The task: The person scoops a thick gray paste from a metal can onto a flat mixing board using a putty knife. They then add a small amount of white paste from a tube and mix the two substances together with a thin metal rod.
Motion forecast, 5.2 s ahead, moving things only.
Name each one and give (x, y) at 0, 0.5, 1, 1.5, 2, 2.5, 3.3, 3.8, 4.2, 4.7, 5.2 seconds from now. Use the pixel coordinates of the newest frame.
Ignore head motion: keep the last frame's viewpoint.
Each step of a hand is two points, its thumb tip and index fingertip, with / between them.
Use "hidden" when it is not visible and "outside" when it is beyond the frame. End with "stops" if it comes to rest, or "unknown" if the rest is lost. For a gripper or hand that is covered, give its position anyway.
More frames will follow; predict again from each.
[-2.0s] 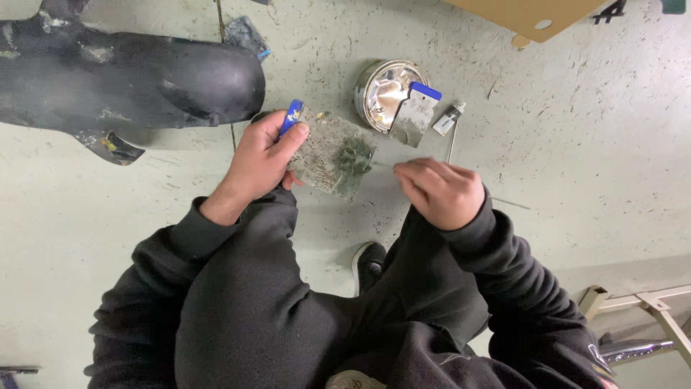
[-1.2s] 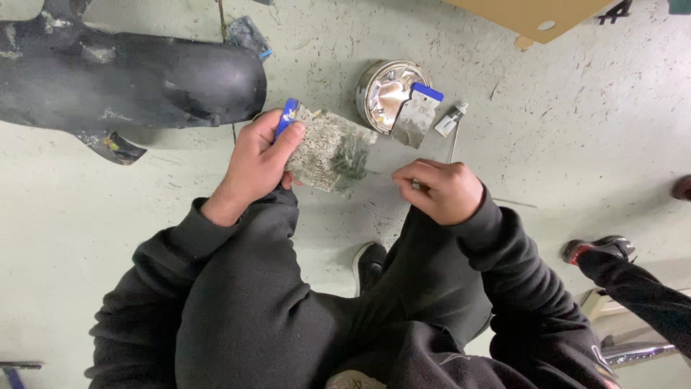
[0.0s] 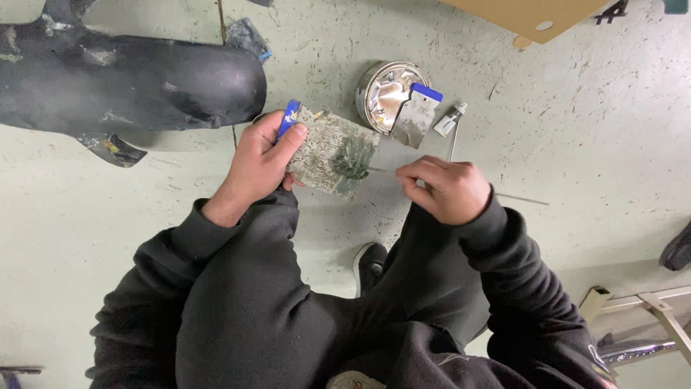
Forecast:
wide paste-covered metal scraper with blue grip: (328, 150) (330, 151) (329, 150) (332, 162) (330, 153) (330, 154) (330, 155) (336, 163) (334, 160) stops
thin metal mixing rod: (453, 185) (453, 186) (466, 184) (459, 183) (450, 195) (441, 200) (439, 199) (446, 188) (446, 198) (460, 193) (455, 194)
left hand: (303, 126)/(297, 149) (302, 128)/(301, 149) (303, 127)/(299, 149) (311, 136)/(303, 159) (305, 129)/(301, 153) (306, 130)/(302, 152) (309, 131)/(304, 155) (316, 138)/(308, 159) (314, 136)/(307, 158) stops
right hand: (404, 175)/(402, 177) (402, 184)/(400, 188) (412, 181)/(414, 185) (408, 171)/(405, 175) (404, 182)/(399, 178) (392, 196)/(390, 190) (389, 192)/(385, 189) (399, 184)/(399, 177) (395, 178)/(393, 185) (404, 187)/(408, 176) (393, 187)/(393, 190)

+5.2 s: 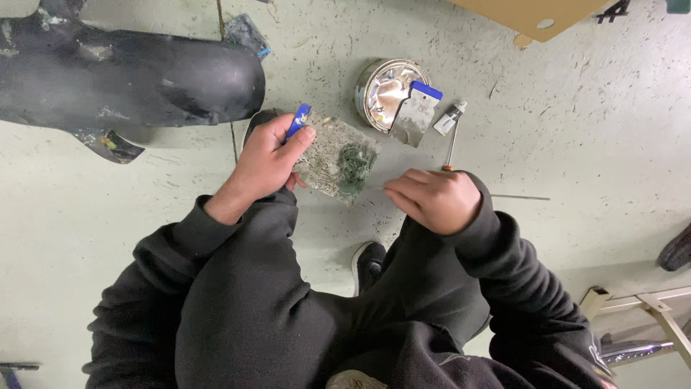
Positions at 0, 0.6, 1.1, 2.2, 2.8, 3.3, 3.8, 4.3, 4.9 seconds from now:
thin metal mixing rod: (453, 193) (464, 188) (456, 191) (448, 201) (440, 207) (448, 212) (445, 195) (432, 206) (439, 187)
right hand: (392, 187)/(392, 189) (405, 174)/(404, 176) (395, 181)/(395, 185) (389, 189)/(388, 195) (383, 194)/(383, 198) (390, 199)/(391, 202) (401, 186)/(400, 180) (384, 194)/(382, 192) (400, 177)/(397, 172)

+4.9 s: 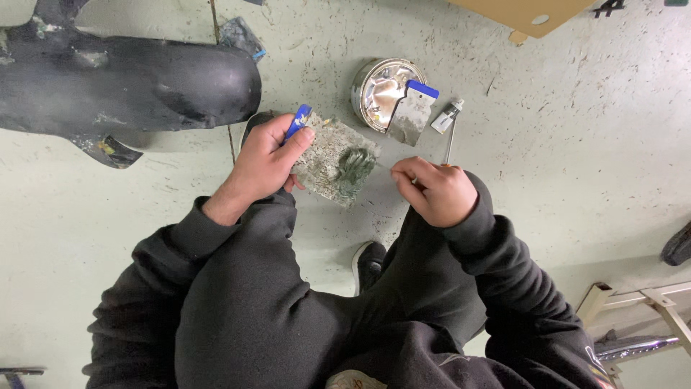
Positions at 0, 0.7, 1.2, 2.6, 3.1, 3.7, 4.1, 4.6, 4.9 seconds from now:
thin metal mixing rod: (437, 185) (441, 188) (436, 195) (444, 179) (434, 193) (433, 192) (440, 189) (452, 188) (466, 183)
right hand: (397, 175)/(395, 171) (395, 173)/(393, 171) (392, 183)/(389, 182) (402, 164)/(399, 159) (396, 180)/(391, 178) (399, 177)/(392, 176) (399, 175)/(396, 170) (400, 177)/(404, 182) (415, 168)/(418, 174)

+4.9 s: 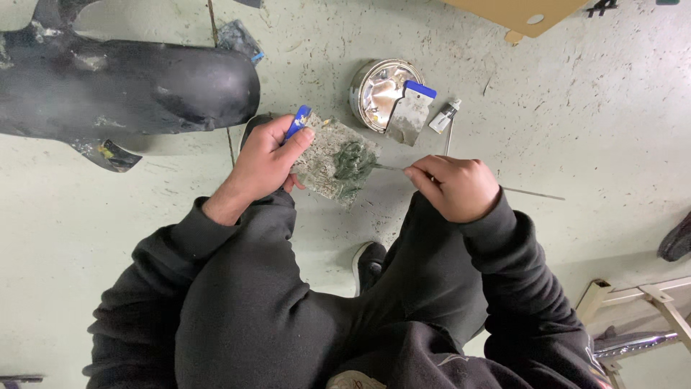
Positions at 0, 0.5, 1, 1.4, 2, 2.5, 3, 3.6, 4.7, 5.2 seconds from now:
thin metal mixing rod: (464, 182) (441, 176) (456, 179) (437, 175) (459, 181) (452, 173) (454, 173) (465, 180) (441, 182) (442, 164)
left hand: (310, 133)/(302, 156) (312, 135)/(306, 154) (307, 130)/(302, 152) (311, 135)/(306, 155) (311, 133)/(305, 155) (312, 132)/(305, 155) (317, 134)/(311, 155) (320, 127)/(315, 150) (308, 118)/(310, 126) (313, 123)/(316, 134)
right hand: (413, 168)/(416, 174) (395, 163)/(394, 163) (401, 172)/(401, 174) (393, 162)/(387, 161) (402, 166)/(403, 167) (393, 173)/(391, 175) (407, 161)/(401, 162) (413, 173)/(409, 172) (408, 170)/(403, 173) (416, 156)/(424, 161)

